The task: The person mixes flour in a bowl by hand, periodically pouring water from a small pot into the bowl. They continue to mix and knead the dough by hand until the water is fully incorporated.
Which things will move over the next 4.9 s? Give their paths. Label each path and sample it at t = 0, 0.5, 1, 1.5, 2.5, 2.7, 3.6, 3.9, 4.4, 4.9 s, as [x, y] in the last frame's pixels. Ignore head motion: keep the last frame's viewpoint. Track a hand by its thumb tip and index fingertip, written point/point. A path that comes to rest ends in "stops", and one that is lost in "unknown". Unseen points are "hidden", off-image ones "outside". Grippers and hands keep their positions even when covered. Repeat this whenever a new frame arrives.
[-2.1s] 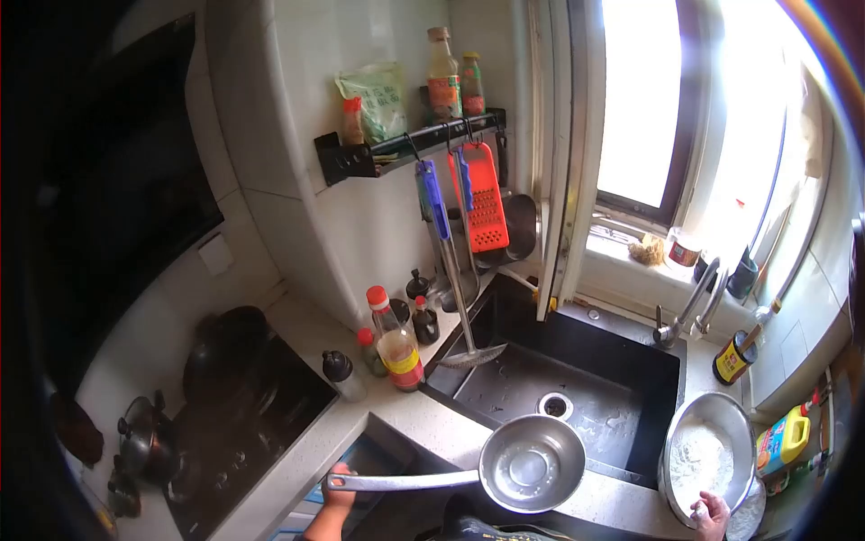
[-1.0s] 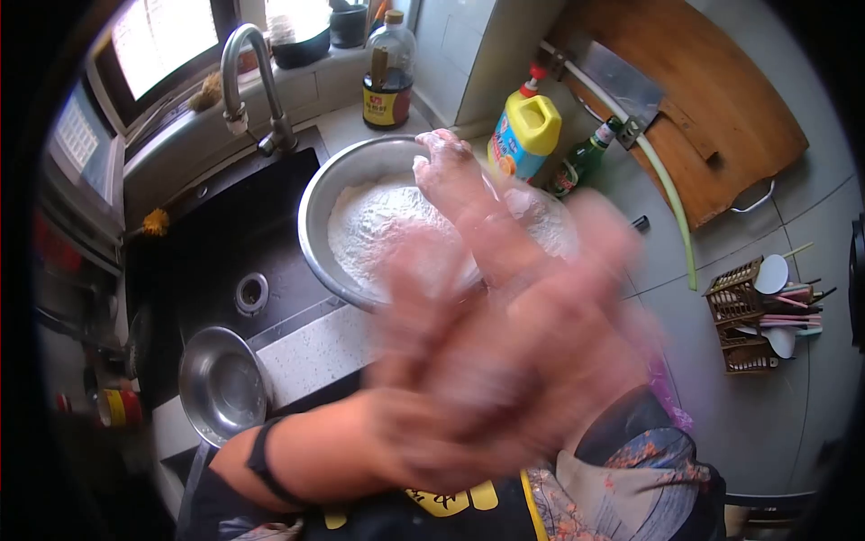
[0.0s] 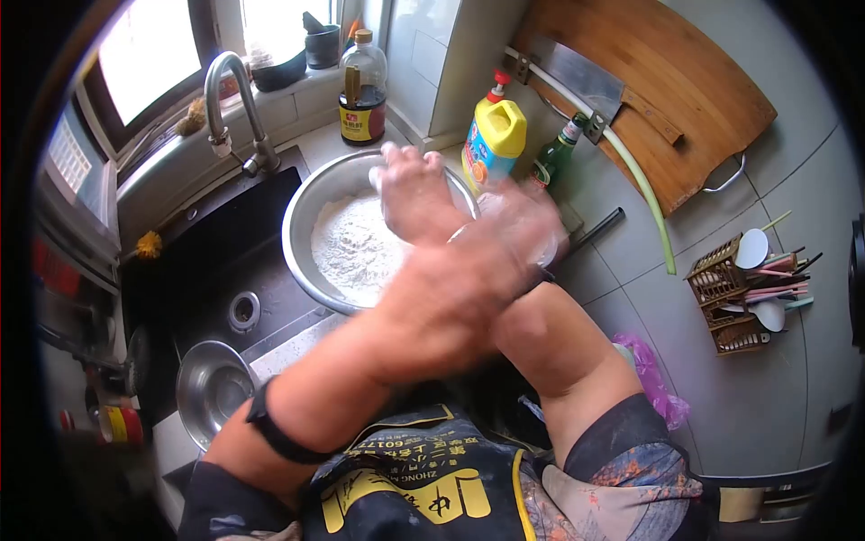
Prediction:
left hand: [513, 297]/[533, 225] [430, 343]/[422, 318] [467, 364]/[488, 316] [481, 369]/[480, 344] [473, 382]/[491, 361] [470, 389]/[485, 363] [511, 369]/[498, 356] [498, 396]/[509, 376] [476, 356]/[471, 351] [494, 380]/[495, 357]
right hand: [388, 190]/[383, 181] [509, 126]/[493, 123] [529, 132]/[492, 112] [486, 117]/[468, 112] [479, 130]/[354, 140] [416, 163]/[306, 196] [255, 97]/[182, 171] [278, 169]/[290, 162] [337, 185]/[346, 178] [352, 207]/[354, 207]

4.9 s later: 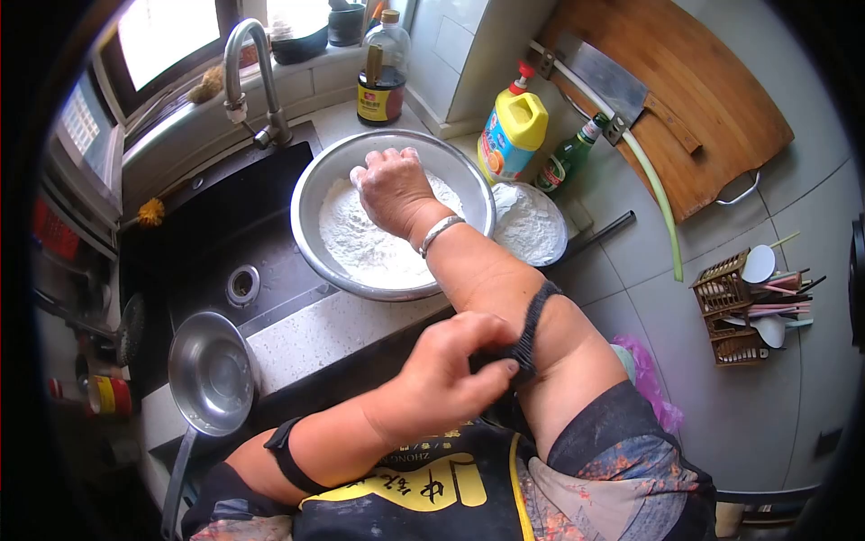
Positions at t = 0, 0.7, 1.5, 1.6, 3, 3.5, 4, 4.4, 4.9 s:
left hand: [510, 369]/[511, 346] [319, 284]/[288, 256] [291, 333]/[259, 292] [266, 369]/[242, 338] [330, 264]/[320, 254] [317, 259]/[306, 237] [298, 274]/[281, 241] [187, 416]/[180, 411] [211, 458]/[210, 453]
right hand: [368, 183]/[370, 183] [425, 178]/[425, 168] [399, 222]/[385, 190] [397, 233]/[379, 203] [388, 268]/[365, 255] [386, 252]/[364, 244] [396, 220]/[392, 215] [404, 244]/[387, 222] [421, 247]/[413, 229]

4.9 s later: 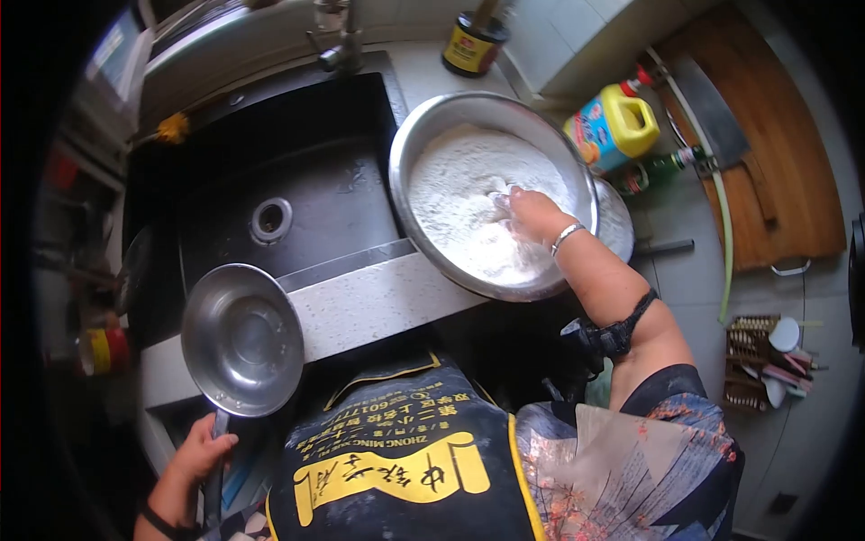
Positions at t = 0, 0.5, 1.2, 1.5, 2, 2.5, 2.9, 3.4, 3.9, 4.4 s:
long-handled steel pot: [242, 344] [256, 305] [321, 229] [307, 207] [348, 136] [419, 96] [451, 89] [448, 90] [447, 95] [437, 102]
left hand: [234, 440]/[230, 431] [250, 431]/[242, 424] [305, 358]/[302, 369] [307, 328]/[301, 340] [320, 286]/[306, 298] [364, 234]/[347, 251] [398, 217]/[376, 235] [397, 212]/[376, 231] [403, 214]/[385, 233] [393, 220]/[373, 234]
right hand: [505, 225]/[498, 202] [507, 166]/[502, 157] [512, 215]/[502, 185] [490, 249]/[468, 225] [509, 221]/[503, 208] [504, 223]/[498, 225] [502, 223]/[494, 221] [496, 208]/[486, 192] [490, 232]/[477, 226] [540, 275]/[516, 271]

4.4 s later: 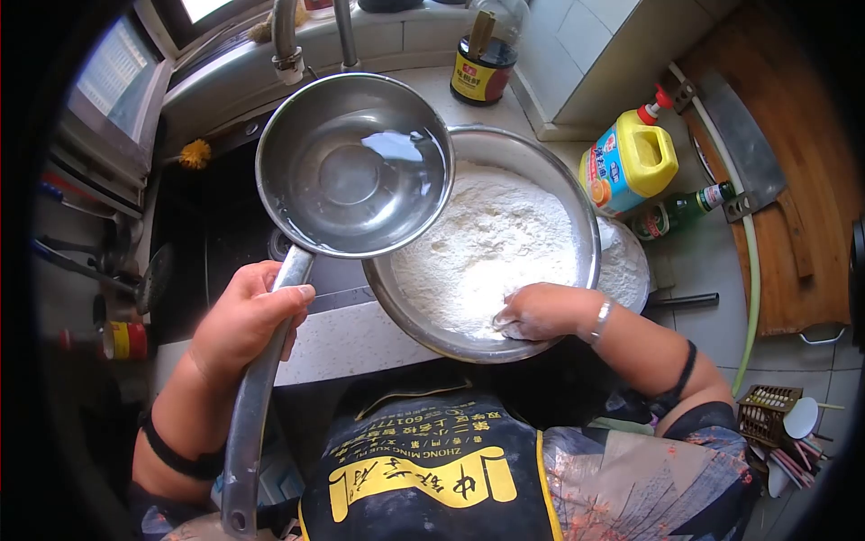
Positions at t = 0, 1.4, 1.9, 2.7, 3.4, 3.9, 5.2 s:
long-handled steel pot: [353, 169] [343, 182] [343, 171] [386, 141] [352, 160] [360, 162] [406, 197]
left hand: [311, 291]/[299, 300] [302, 304]/[292, 318] [305, 292]/[295, 309] [343, 249]/[331, 262] [314, 273]/[305, 291] [319, 284]/[307, 299] [349, 317]/[338, 325]
right hand: [521, 332]/[498, 324] [465, 259]/[458, 257] [428, 209]/[423, 192] [457, 306]/[438, 280] [489, 238]/[484, 215] [507, 253]/[496, 232] [532, 257]/[526, 227]

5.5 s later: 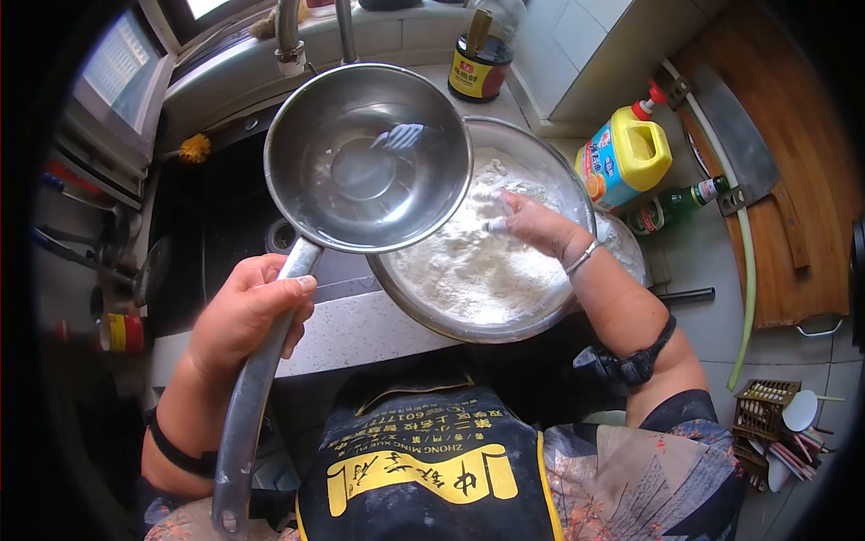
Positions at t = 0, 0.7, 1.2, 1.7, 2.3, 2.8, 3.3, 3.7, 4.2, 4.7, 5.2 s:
long-handled steel pot: [366, 162] [332, 158] [338, 126] [333, 147] [360, 158] [386, 161] [427, 164] [362, 172] [240, 306] [245, 342] [249, 334]
left hand: [310, 283]/[310, 291] [287, 279]/[282, 293] [303, 237]/[291, 253] [296, 254]/[289, 270] [314, 267]/[306, 282] [334, 269]/[327, 283] [366, 274]/[357, 283] [301, 300]/[305, 307] [242, 405]/[247, 406] [246, 428]/[250, 429] [230, 418]/[225, 403]
right hand: [489, 225]/[481, 203] [460, 181]/[462, 164] [474, 293]/[448, 283] [461, 229]/[452, 215] [476, 237]/[467, 241] [499, 282]/[484, 274] [544, 201]/[537, 176] [517, 221]/[520, 191] [497, 243]/[488, 214] [494, 241]/[488, 210] [506, 251]/[490, 221]

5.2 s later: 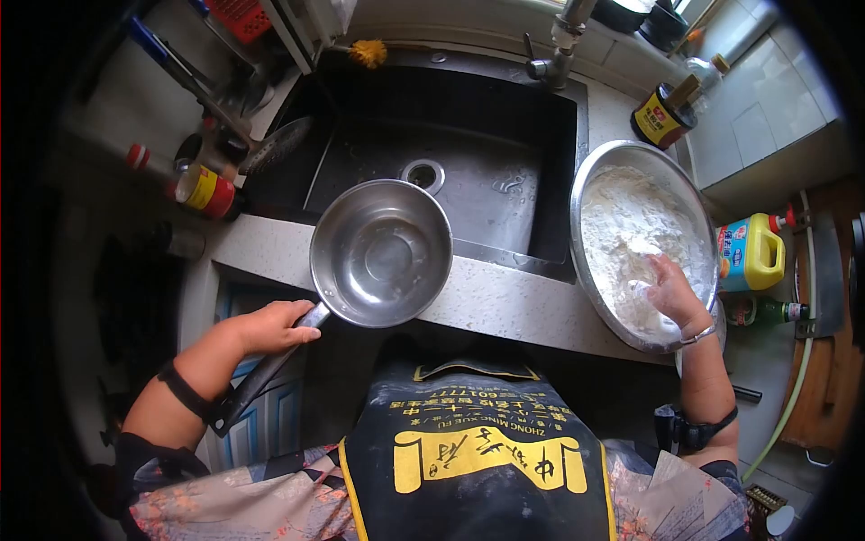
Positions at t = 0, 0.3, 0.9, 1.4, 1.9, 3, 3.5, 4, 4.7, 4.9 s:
long-handled steel pot: [380, 256] [410, 250] [410, 250] [378, 256] stops
left hand: [315, 332]/[313, 314] [449, 260]/[439, 220] [426, 315]/[399, 274] [303, 391]/[291, 370] [298, 306]/[291, 258] [579, 222]/[582, 200] [578, 217]/[566, 192] [575, 216]/[575, 194] stops
right hand: [643, 289]/[641, 258] [639, 306]/[630, 277] [622, 290]/[608, 274] [621, 291]/[607, 273] [619, 293]/[608, 275] [674, 272]/[673, 247] [586, 196]/[594, 191] [653, 289]/[646, 268] [594, 226]/[588, 216] [644, 241]/[646, 215]

